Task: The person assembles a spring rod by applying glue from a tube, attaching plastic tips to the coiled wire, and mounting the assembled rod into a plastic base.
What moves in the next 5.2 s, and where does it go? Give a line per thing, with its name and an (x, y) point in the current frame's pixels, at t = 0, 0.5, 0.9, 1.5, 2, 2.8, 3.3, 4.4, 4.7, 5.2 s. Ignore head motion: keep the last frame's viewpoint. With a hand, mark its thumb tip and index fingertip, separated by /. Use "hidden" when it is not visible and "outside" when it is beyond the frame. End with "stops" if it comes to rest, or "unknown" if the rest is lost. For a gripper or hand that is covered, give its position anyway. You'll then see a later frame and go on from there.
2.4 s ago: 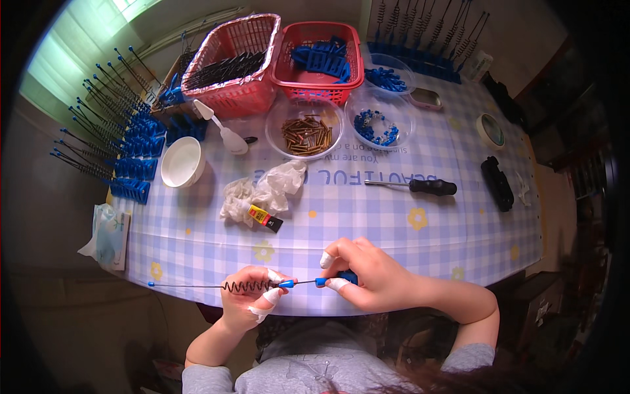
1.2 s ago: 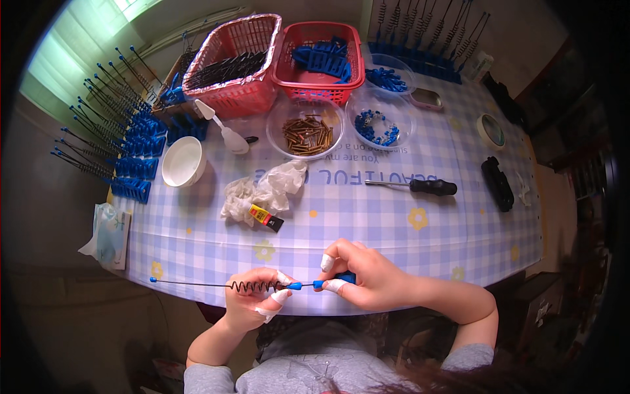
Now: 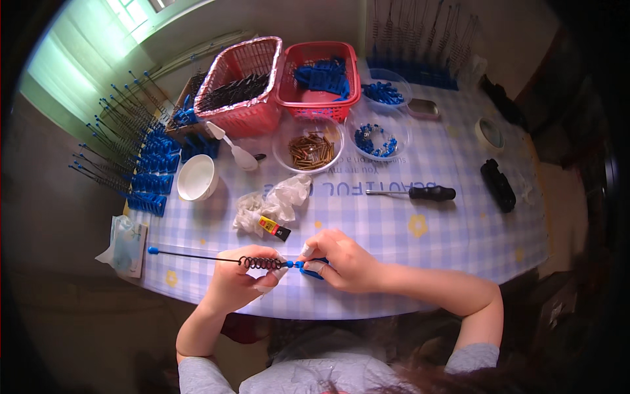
black coiled spring rod with blue tips: (246, 262) (235, 262) (235, 262) (232, 258) (185, 246) (198, 254) stops
yellow and black glue tube: (273, 229) (273, 229) (273, 229) (273, 229) (273, 229) (281, 216) (329, 255) (316, 254) stops
left hand: (279, 272)/(275, 258) (284, 271)/(276, 258) (284, 269)/(281, 259) (280, 266)/(279, 257) (244, 258)/(237, 247) (240, 264)/(240, 258) (241, 262)/(238, 255) (242, 264)/(241, 256) stops
right hand: (312, 267)/(309, 252) (309, 265)/(308, 251) (310, 266)/(308, 251) (310, 266)/(309, 251) (311, 266)/(310, 251) (300, 224)/(301, 197) (344, 254)/(348, 219) (328, 254)/(338, 229) (329, 252)/(339, 230) unknown

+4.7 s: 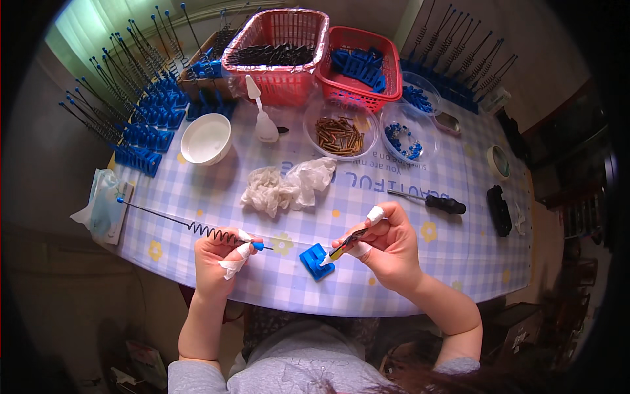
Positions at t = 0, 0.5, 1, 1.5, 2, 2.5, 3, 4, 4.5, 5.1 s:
black coiled spring rod with blue tips: (197, 228) (196, 228) (196, 228) (197, 227) (197, 227) (197, 228) (199, 226) (200, 222) (194, 225) (220, 231)
yellow and black glue tube: (344, 247) (344, 248) (344, 248) (345, 248) (346, 248) (346, 249) (348, 205) (273, 176) stops
left hand: (246, 245)/(246, 238) (248, 246)/(248, 240) (248, 246)/(248, 240) (248, 246)/(248, 239) (248, 245)/(248, 239) (249, 246)/(248, 240) (248, 243)/(247, 236) (248, 242)/(246, 233) (246, 243)/(245, 235) (275, 256)/(271, 247)

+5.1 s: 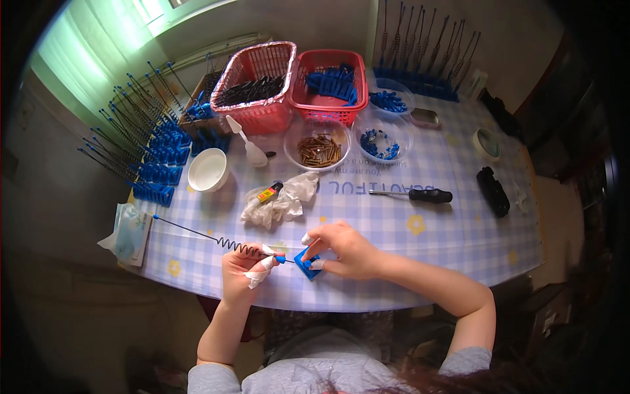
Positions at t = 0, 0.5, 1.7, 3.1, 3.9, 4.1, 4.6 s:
black coiled spring rod with blue tips: (223, 242) (198, 245) (199, 220) (209, 252) (214, 252) (217, 251) (222, 252)
left hand: (272, 260)/(267, 253) (250, 259)/(247, 249) (264, 252)/(256, 239) (273, 264)/(273, 255) (274, 266)/(276, 255) stops

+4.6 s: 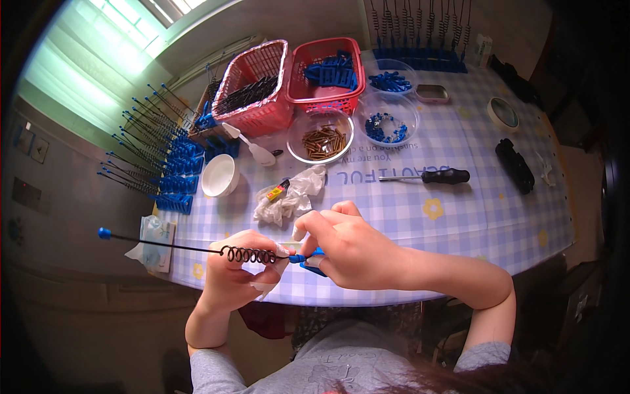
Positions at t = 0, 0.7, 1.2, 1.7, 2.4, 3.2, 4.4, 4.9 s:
black coiled spring rod with blue tips: (226, 253) (240, 231) (184, 245) (189, 247) (219, 248) stops
blue square plastic base: (314, 262) (307, 246) stops
yellow and black glue tube: (277, 190) (277, 190) (271, 197) (264, 189) (315, 221) (318, 226) stops
left hand: (281, 262)/(280, 252) (284, 246)/(281, 238) (231, 250)/(222, 241) (233, 251)/(227, 247) (261, 256)/(254, 249) stops
right hand: (318, 258)/(304, 234) (316, 244)/(308, 224) (290, 197)/(273, 187) (285, 189)/(274, 180) (334, 223)/(328, 203) (343, 223)/(338, 203) stops

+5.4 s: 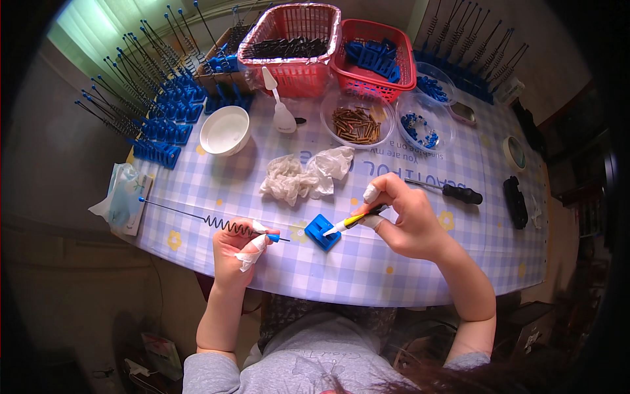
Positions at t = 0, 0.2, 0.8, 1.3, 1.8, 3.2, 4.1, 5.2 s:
black coiled spring rod with blue tips: (213, 221) (212, 220) (213, 220) (214, 220) (217, 218) (246, 228) (245, 226) (246, 212)
blue square plastic base: (323, 232) (323, 232) (323, 232) (323, 232) (323, 232) (330, 239) hidden (336, 247)
yellow and black glue tube: (354, 219) (353, 218) (356, 202) (288, 166) (287, 169) (296, 168) stops
left hand: (263, 237)/(255, 232) (263, 237)/(255, 232) (263, 237)/(257, 231) (264, 237)/(259, 230) (267, 238)/(262, 230) (305, 242)/(302, 228) stops
right hand: (371, 219)/(373, 196) (370, 218)/(373, 195) (369, 204)/(375, 185) (298, 159)/(299, 144) (302, 160)/(300, 141) (334, 237)/(331, 209) unknown

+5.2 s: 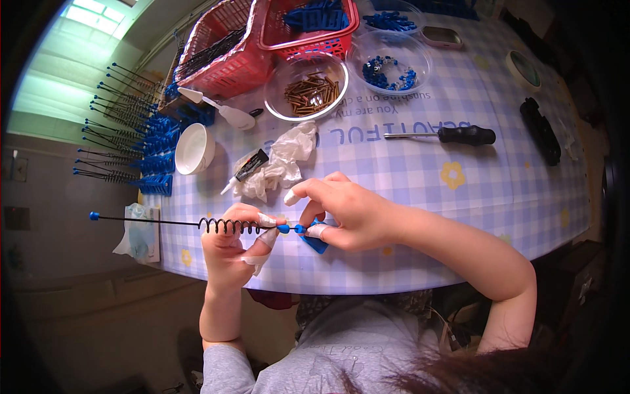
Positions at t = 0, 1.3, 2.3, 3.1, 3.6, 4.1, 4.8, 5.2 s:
black coiled spring rod with blue tips: (207, 225) (219, 220) (219, 221) (219, 224) (219, 225) (218, 228) stops
left hand: (275, 236)/(264, 221) (281, 239)/(275, 227) (279, 244)/(274, 225) (280, 246)/(275, 225) (284, 242)/(275, 227) (279, 245)/(275, 227) (285, 245)/(274, 228) (286, 245)/(274, 228)

